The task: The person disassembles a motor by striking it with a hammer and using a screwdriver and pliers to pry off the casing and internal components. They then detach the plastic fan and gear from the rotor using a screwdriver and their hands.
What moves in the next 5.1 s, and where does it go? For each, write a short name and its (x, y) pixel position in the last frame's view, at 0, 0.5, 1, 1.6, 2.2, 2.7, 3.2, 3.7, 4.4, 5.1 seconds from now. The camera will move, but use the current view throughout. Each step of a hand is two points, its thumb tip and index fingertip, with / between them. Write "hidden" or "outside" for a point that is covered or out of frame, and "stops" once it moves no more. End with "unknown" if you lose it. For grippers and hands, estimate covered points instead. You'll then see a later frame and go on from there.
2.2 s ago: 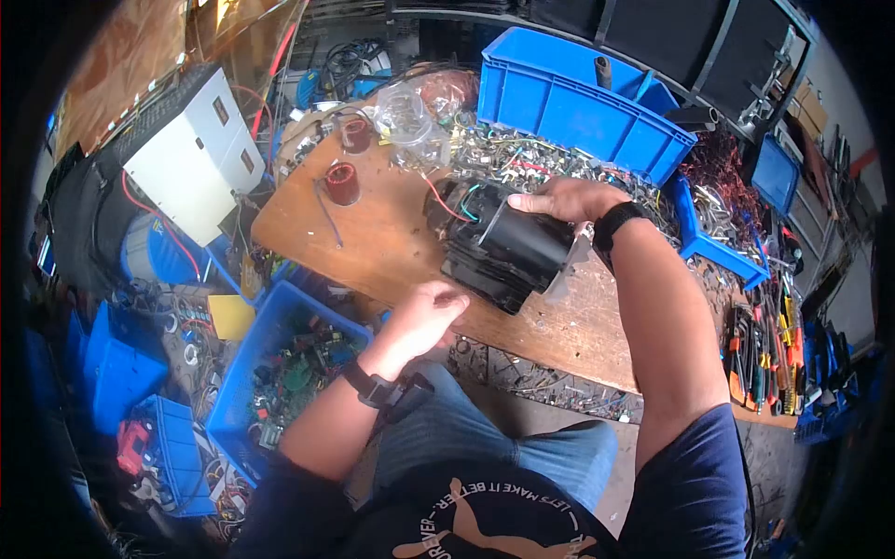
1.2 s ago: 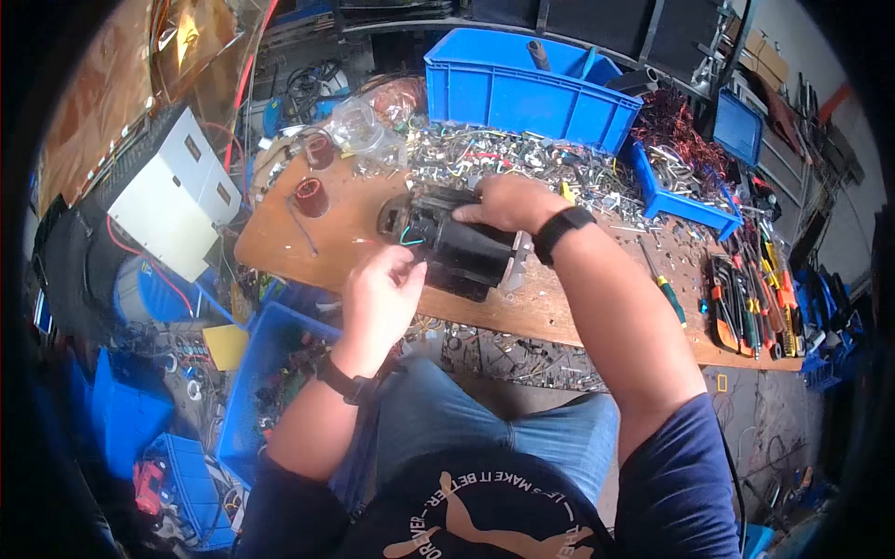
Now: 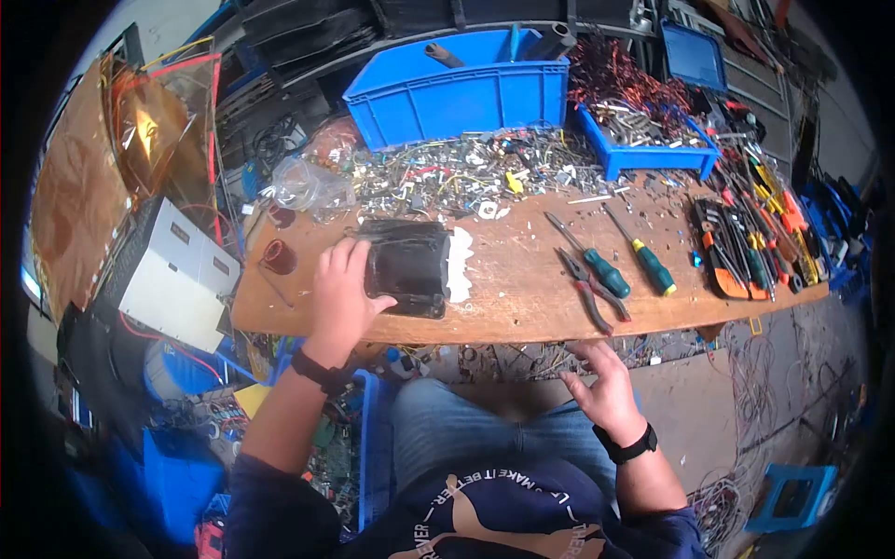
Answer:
left hand: (388, 300)/(366, 244) (385, 298)/(367, 242) (384, 297)/(367, 242) (350, 202)/(339, 186) (383, 207)/(367, 200) (274, 265)/(279, 261) (371, 328)/(360, 316) (383, 345)/(370, 333) (352, 313)/(323, 290) (373, 317)/(367, 306)
right hand: (565, 377)/(573, 351) (576, 390)/(583, 370) (570, 391)/(576, 371) (579, 394)/(583, 376) (573, 390)/(576, 373) (565, 393)/(566, 375) (548, 395)/(545, 376) (540, 397)/(540, 379) (539, 396)/(539, 377) (529, 397)/(529, 378)

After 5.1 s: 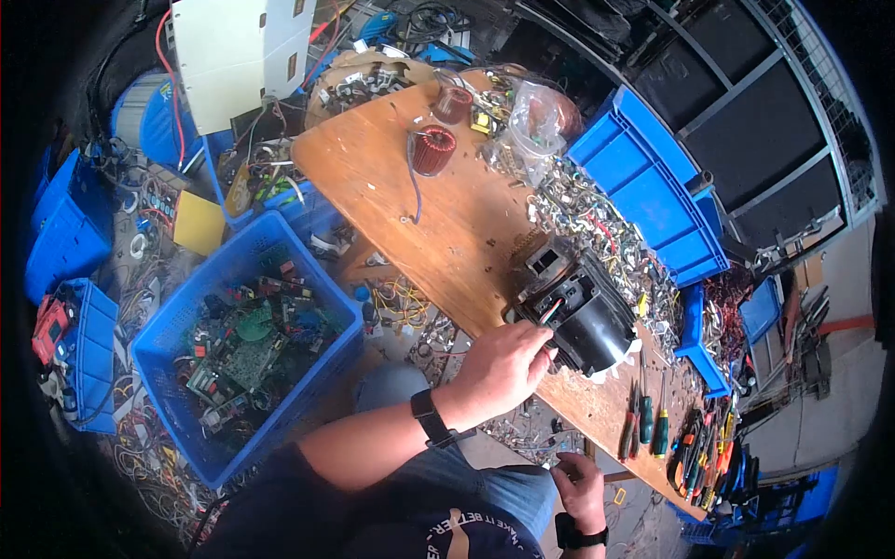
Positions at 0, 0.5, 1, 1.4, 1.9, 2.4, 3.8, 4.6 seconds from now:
left hand: (549, 353)/(548, 335) (549, 358)/(555, 337) (537, 344)/(541, 341) (564, 328)/(537, 304) (563, 325)/(535, 314) (561, 330)/(533, 313) (644, 298)/(632, 276) (633, 294)/(615, 277)
right hand: (552, 473)/(560, 458) (546, 478)/(555, 463) (545, 488)/(554, 473) (547, 490)/(554, 474) (554, 490)/(562, 475) (549, 490)/(558, 474) (568, 498)/(576, 483) (573, 497)/(581, 482)

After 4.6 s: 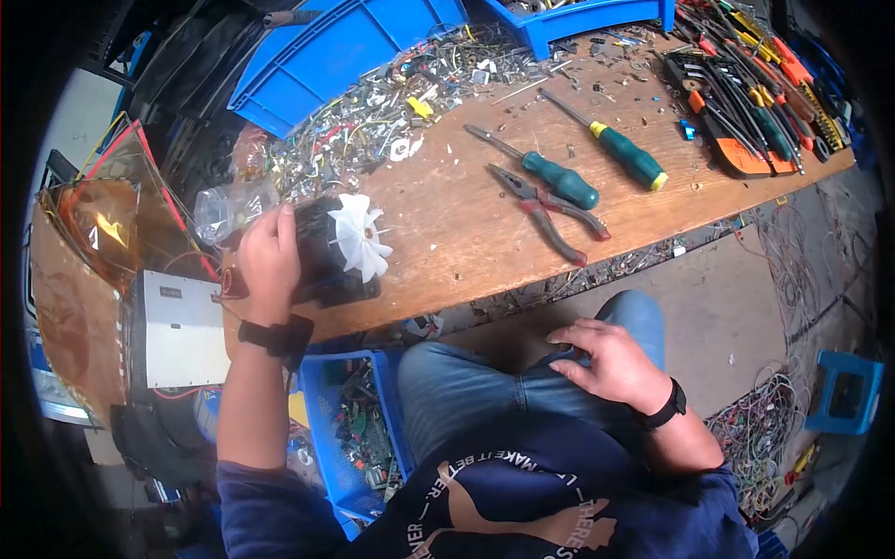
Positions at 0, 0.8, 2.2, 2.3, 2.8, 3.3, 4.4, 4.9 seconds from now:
black electric motor with white fan: (319, 252) (322, 253) (322, 255) (322, 253) (329, 257) (339, 255) stops
green and yellow screwdriver: (610, 141) (610, 141) (610, 141) (610, 141) (610, 138) (548, 4) (217, 238) (231, 235)
left hand: (287, 207)/(287, 210) (287, 208)/(287, 212) (279, 210)/(282, 220) (281, 209)/(285, 218) (282, 211)/(286, 222) (282, 215)/(289, 230) stops
right hand: (558, 368)/(556, 340) (520, 367)/(515, 337) (560, 198)/(587, 181) (565, 196)/(595, 179) (632, 176)/(656, 160) outside (204, 262)/(223, 229) (208, 257)/(234, 250)

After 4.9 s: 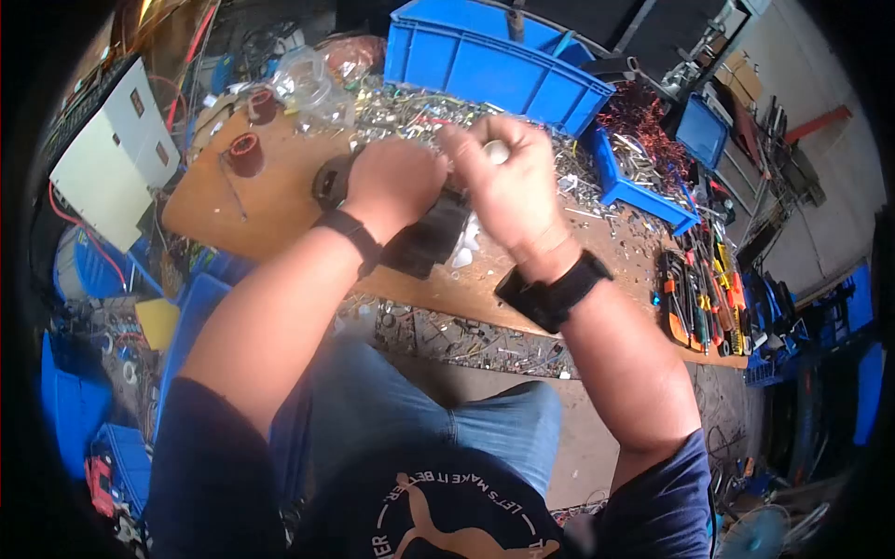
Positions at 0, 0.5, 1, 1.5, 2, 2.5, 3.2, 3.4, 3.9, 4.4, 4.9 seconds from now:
green and yellow screwdriver: (489, 157) (483, 187) (504, 166) (601, 228) (661, 277) (603, 292) (616, 292) stops
left hand: (434, 161)/(418, 178) (430, 164)/(416, 178) (438, 161)/(416, 178) (439, 156)/(419, 164) (444, 156)/(424, 160) (437, 160)/(419, 172) (437, 157)/(417, 170) stops
right hand: (444, 141)/(455, 160) (455, 144)/(457, 162) (487, 78)/(498, 121) (677, 199)/(661, 214) (688, 258)/(690, 271) (586, 300)/(599, 290) (478, 262)/(498, 223) (457, 256)/(471, 225) (458, 244)/(467, 241) (457, 247)/(462, 241) (458, 244)/(467, 228)

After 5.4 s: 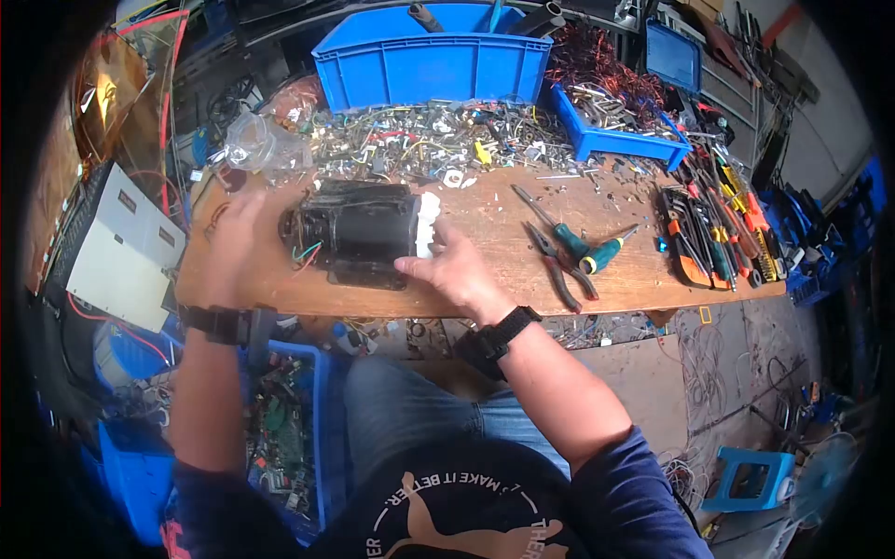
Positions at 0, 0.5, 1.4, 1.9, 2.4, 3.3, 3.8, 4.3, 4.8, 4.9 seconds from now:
black electric motor with white fan: (364, 232) (359, 233) (357, 234) (363, 239) (416, 200) (351, 191) (332, 206) (352, 194) stops
left hand: (258, 193)/(262, 192) (260, 235)/(265, 232) (299, 245)/(272, 234) (313, 228)/(294, 228) (357, 221)/(376, 225) (311, 168)/(311, 124) (289, 160)/(294, 140) (334, 154)/(313, 132) (319, 185)/(296, 155) (319, 187)/(296, 155)
right hand: (396, 262)/(414, 223) (406, 268)/(431, 224) (385, 252)/(403, 231) (384, 263)/(415, 233) (433, 197)/(475, 165) (321, 173)/(355, 120) (301, 192)/(320, 124) (364, 187)/(350, 112) (368, 205)/(398, 112) (368, 218)/(400, 136)

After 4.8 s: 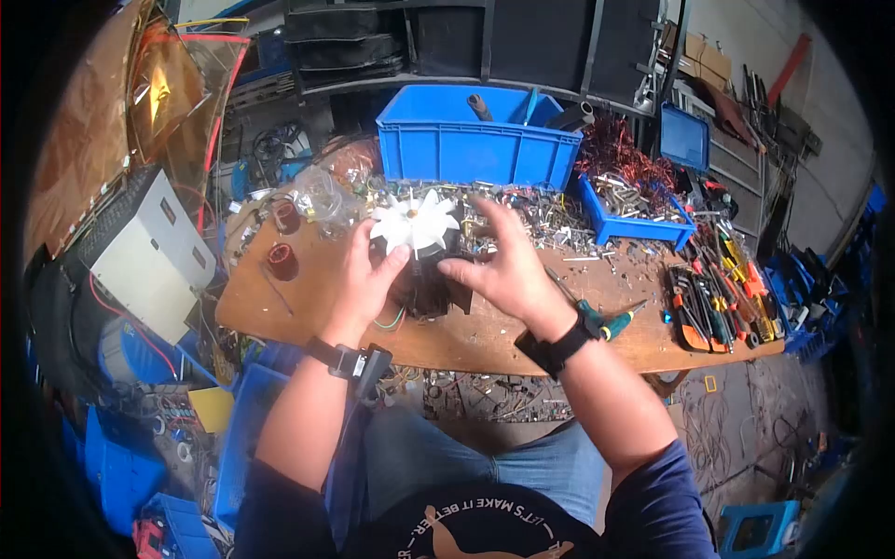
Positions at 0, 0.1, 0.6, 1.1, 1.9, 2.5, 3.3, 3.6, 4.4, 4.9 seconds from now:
black electric motor with white fan: (422, 260) (422, 260) (430, 268) (438, 277) (433, 268) (432, 266) (424, 249) (422, 249) stops
left hand: (399, 248)/(377, 218) (400, 250)/(378, 218) (421, 268)/(388, 227) (435, 289)/(396, 237) (406, 251)/(393, 216) (404, 245)/(393, 212) (396, 231)/(387, 208) (395, 230)/(389, 208) (383, 225)/(382, 201) (380, 233)/(378, 206)
right hand: (446, 272)/(473, 201) (445, 282)/(472, 221) (449, 267)/(458, 232) (459, 251)/(445, 236) (442, 224)/(433, 219) (437, 218)/(432, 213) (455, 265)/(474, 260) (455, 258)/(471, 264) (444, 257)/(462, 260) (440, 267)/(462, 267)

